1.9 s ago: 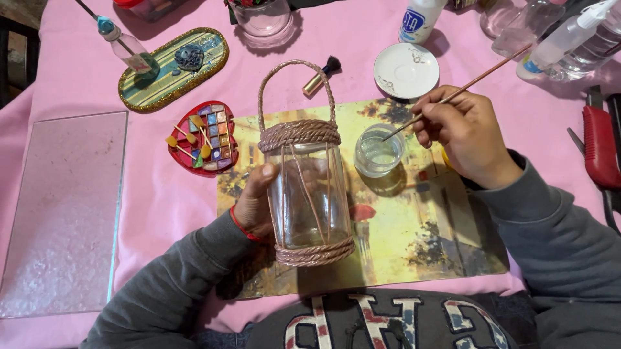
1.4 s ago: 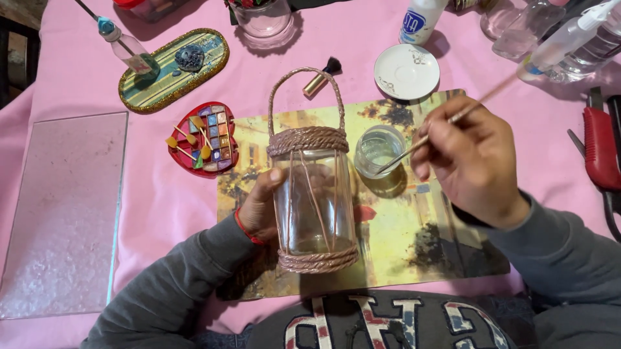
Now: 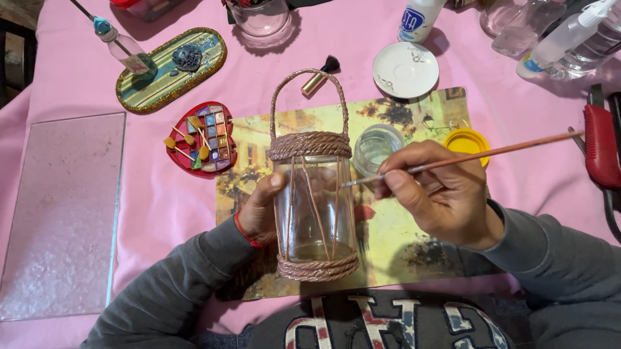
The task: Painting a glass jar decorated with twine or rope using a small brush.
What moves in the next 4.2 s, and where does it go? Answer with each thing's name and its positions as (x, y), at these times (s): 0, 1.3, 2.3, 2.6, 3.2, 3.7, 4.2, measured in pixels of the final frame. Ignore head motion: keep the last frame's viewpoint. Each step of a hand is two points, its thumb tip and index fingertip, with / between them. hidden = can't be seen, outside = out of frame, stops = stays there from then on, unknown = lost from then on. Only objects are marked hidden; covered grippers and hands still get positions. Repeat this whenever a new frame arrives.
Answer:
glass jar with rope trim and handle: (313, 207) (314, 203) (290, 185) (293, 188) (310, 205) stops
thin orange-handled paintbrush: (463, 159) (462, 179) (463, 87) (437, 90) (467, 148) (461, 157) (451, 178)
left hand: (276, 180)/(349, 176) (279, 174)/(343, 177) (242, 164)/(297, 154) (245, 164)/(294, 158) (270, 175)/(343, 175) (271, 175)/(341, 175) (271, 177)/(323, 174)
right hand: (393, 179)/(389, 168) (386, 193)/(383, 182) (414, 111)/(417, 118) (421, 88)/(424, 104) (399, 164)/(395, 150) (391, 172)/(386, 159) (387, 200)/(377, 191)

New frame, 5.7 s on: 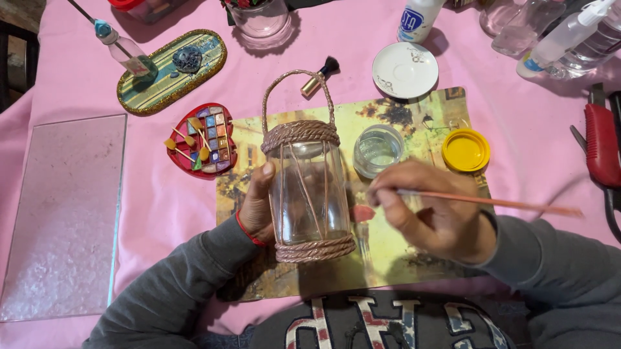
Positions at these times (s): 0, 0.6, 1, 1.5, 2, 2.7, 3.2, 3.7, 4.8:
glass jar with rope trim and handle: (308, 192) (303, 194) (304, 195) (306, 195) (306, 207) (307, 207) (306, 205) (305, 205) (281, 186)
thin orange-handled paintbrush: (466, 199) (430, 109) (458, 87) (442, 104) (477, 167) (462, 151) (451, 161) (454, 163) (417, 124)
left hand: (270, 168)/(311, 158) (265, 169)/(327, 163) (264, 171)/(328, 161) (269, 170)/(316, 162) (265, 175)/(342, 175) (264, 177)/(345, 172) (263, 176)/(342, 173) (263, 175)/(342, 172) (242, 171)/(318, 160)
right hand: (382, 198)/(376, 189) (402, 129)/(403, 128) (426, 105)/(425, 110) (435, 110)/(425, 107) (398, 175)/(399, 161) (388, 173)/(388, 159) (386, 184)/(383, 174) (388, 186)/(383, 176) (392, 136)/(394, 133)

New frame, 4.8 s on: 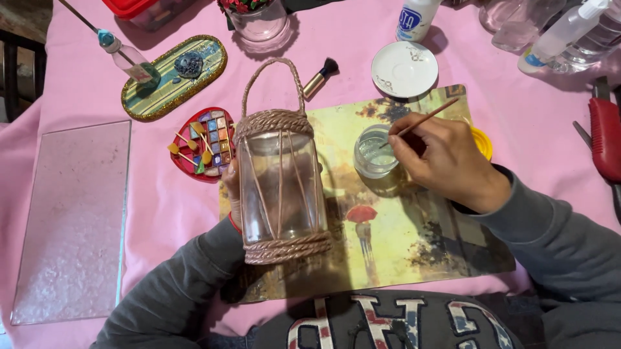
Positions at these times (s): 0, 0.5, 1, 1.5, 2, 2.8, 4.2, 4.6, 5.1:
glass jar with rope trim and handle: (281, 187) (282, 191) (285, 189) (299, 196) (301, 199) (302, 198) (295, 190) stops
thin orange-handled paintbrush: (417, 123) (411, 123) (458, 93) (413, 172) (451, 183) (453, 183) (503, 160) (419, 119) (439, 95)
left hand: (243, 173)/(318, 161) (235, 168)/(309, 160) (237, 173)/(306, 159) (260, 174)/(337, 164) (258, 171)/(319, 164) (253, 195)/(299, 188) (254, 172)/(326, 166) (246, 169)/(311, 160) (248, 168)/(311, 161)
right hand: (392, 135)/(394, 132) (393, 140)/(396, 137) (433, 105)/(422, 105) (395, 175)/(391, 173) (383, 200)/(377, 192) (386, 207)/(378, 197) (412, 182)/(406, 181) (392, 136)/(393, 132) (414, 104)/(416, 115)

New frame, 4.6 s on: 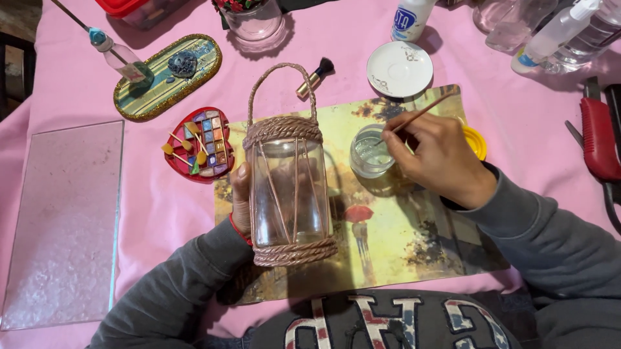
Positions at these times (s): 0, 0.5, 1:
thin orange-handled paintbrush: (414, 117) (434, 94) (440, 111)
right hand: (388, 135)/(389, 131) (410, 102)/(411, 114) (419, 121)/(406, 123)

